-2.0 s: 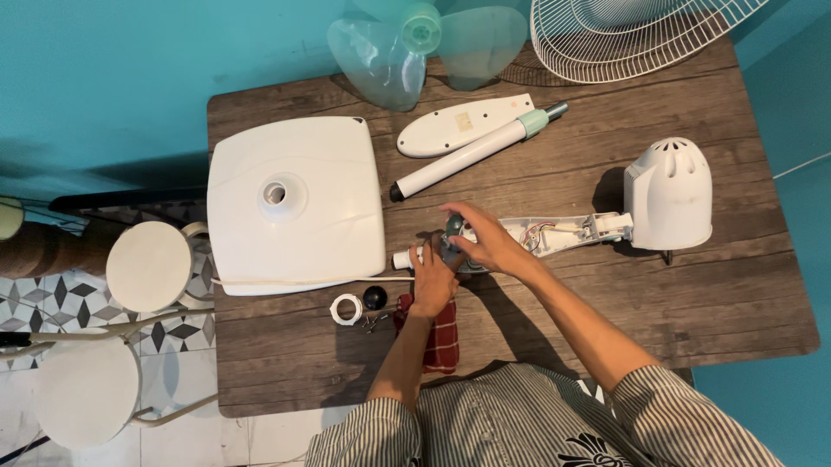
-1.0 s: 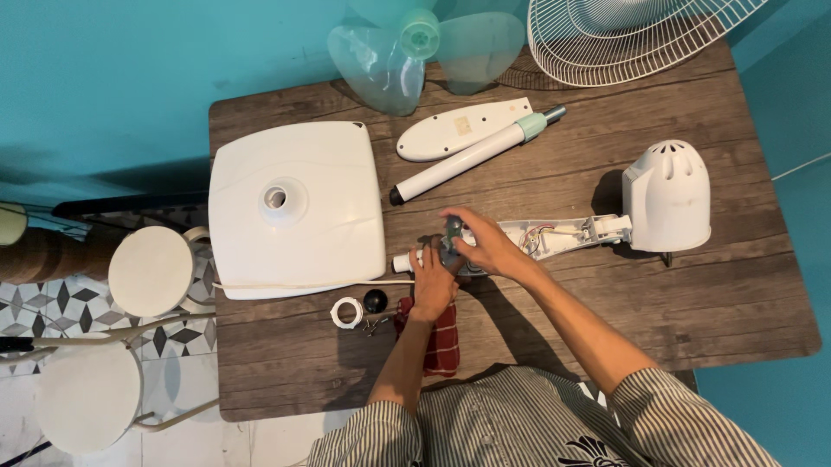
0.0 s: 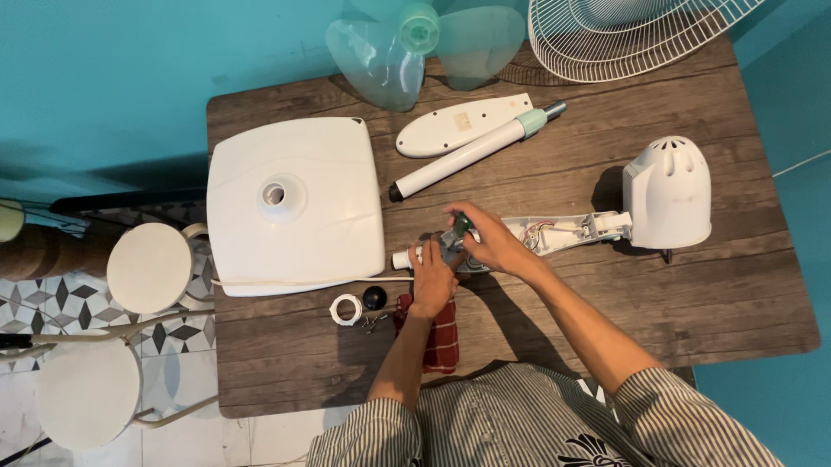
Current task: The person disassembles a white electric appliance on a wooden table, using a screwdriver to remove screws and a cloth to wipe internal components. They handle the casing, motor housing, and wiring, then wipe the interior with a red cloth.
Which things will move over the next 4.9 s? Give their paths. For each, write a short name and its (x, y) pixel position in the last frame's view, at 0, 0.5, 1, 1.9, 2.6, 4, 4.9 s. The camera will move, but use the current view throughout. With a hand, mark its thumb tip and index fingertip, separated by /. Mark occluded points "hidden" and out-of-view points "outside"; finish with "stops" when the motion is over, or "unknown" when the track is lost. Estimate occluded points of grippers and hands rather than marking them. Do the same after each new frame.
green-handled screwdriver: (460, 228) (459, 228) (453, 234) (454, 230) (457, 228) (502, 208) (527, 213)
right hand: (466, 239)/(446, 211) (465, 239)/(447, 212) (448, 248)/(439, 230) (451, 245)/(442, 213) (460, 239)/(447, 210) (522, 205)/(532, 177) (557, 212)/(569, 191)

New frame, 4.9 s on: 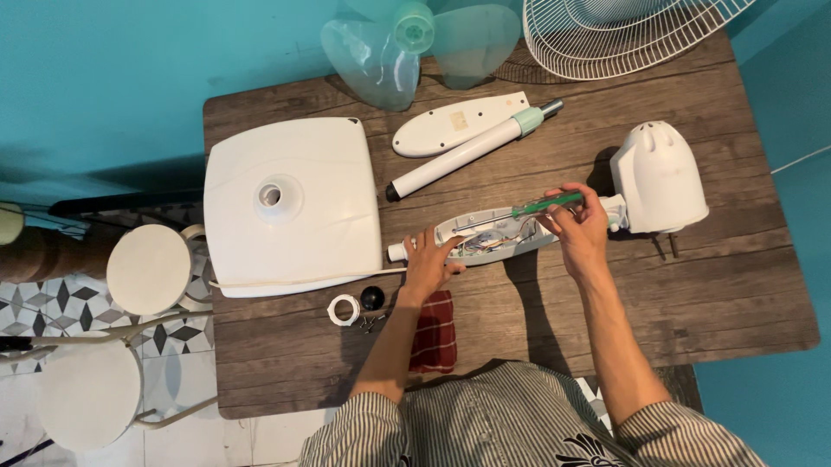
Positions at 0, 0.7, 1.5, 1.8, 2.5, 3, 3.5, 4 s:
green-handled screwdriver: (522, 210) (527, 216) (529, 227) (524, 235) (501, 262) (481, 276) (464, 283) (431, 301)
white fan neck casing with motor housing: (569, 221) (564, 210) (557, 206) stops
small metal screw: hidden hidden (460, 242) (449, 251) (357, 321) hidden hidden hidden
grey switch assembly with coloured buttons and wires: (484, 241) hidden hidden (436, 248) outside hidden hidden hidden
left hand: (465, 268)/(461, 238) (464, 262)/(453, 228) (463, 249)/(460, 239) (451, 260)/(449, 248) (362, 323)/(359, 317) (360, 336)/(359, 329) (362, 324)/(358, 320) (429, 311)/(428, 299)
right hand: (553, 208)/(564, 187) (561, 212)/(573, 194) (565, 225)/(574, 206) (563, 232)/(571, 214) (537, 254)/(542, 240) (517, 269)/(524, 253) (500, 277)/(509, 266) (465, 317)/(473, 308)

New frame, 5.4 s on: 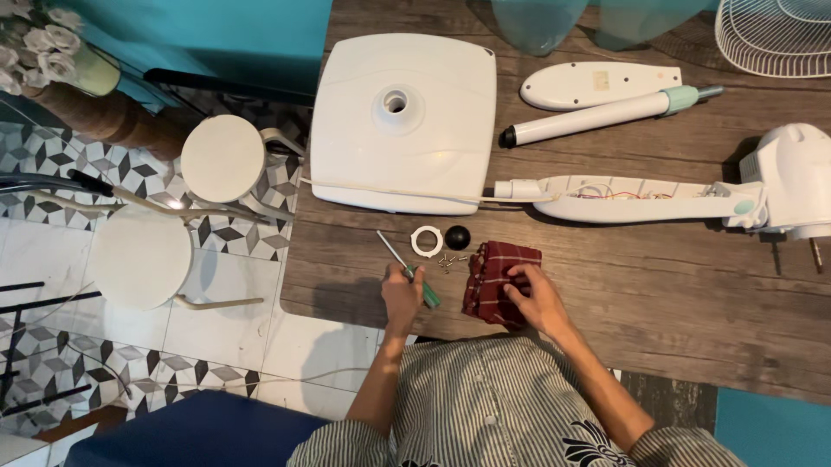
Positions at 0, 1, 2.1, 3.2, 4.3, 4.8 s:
white fan neck casing with motor housing: (687, 201) (687, 201) (680, 207) (675, 213) (676, 224) (675, 229)
left hand: (422, 268)/(406, 272) (436, 252)/(421, 246) (593, 232)/(595, 199) (588, 235)/(590, 219) (583, 249)/(582, 185) (571, 247)/(575, 198)
right hand: (507, 288)/(511, 275) (531, 289)/(535, 275) (670, 231)/(687, 199) (661, 231)/(666, 218) (654, 241)/(671, 230) (625, 255)/(657, 188)

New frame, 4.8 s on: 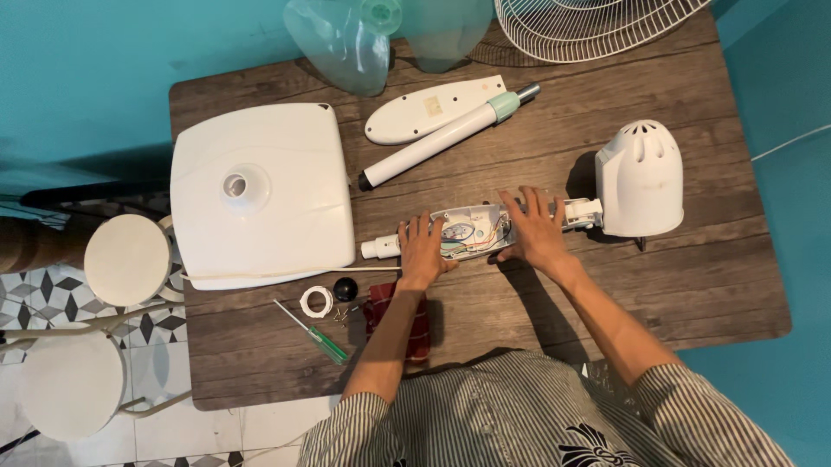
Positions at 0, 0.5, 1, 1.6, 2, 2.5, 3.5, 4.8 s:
grey switch assembly with coloured buttons and wires: (458, 232) (458, 232) (460, 233) (457, 232) (458, 231) (460, 237) (465, 264) (466, 254)
left hand: (456, 266)/(443, 220) (468, 248)/(442, 224) (452, 243)/(441, 224) (443, 247)/(446, 223) (446, 244)/(445, 220) (445, 245)/(449, 222) (447, 277)/(465, 260) (451, 284)/(465, 250)
right hand: (500, 262)/(503, 193) (491, 264)/(503, 202) (489, 263)/(503, 200) (489, 262)/(503, 202) (490, 262)/(503, 201) (490, 263)/(504, 202) (489, 262)/(503, 201) (467, 275)/(471, 221)

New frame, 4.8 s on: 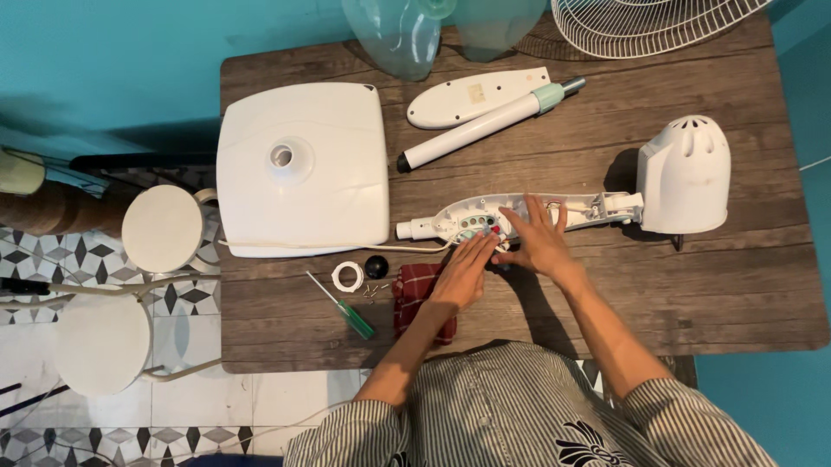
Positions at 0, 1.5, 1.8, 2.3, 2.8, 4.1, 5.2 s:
left hand: (478, 270)/(496, 236) (450, 248)/(448, 242) (448, 248)/(447, 237) (447, 248)/(449, 233) (450, 236)/(452, 234) (434, 266)/(436, 255) (468, 248)/(469, 229)
right hand: (494, 262)/(503, 209) (491, 259)/(503, 229) (491, 258)/(502, 229) (488, 257)/(500, 229) (489, 260)/(501, 232) (491, 267)/(499, 235) (479, 273)/(497, 232)

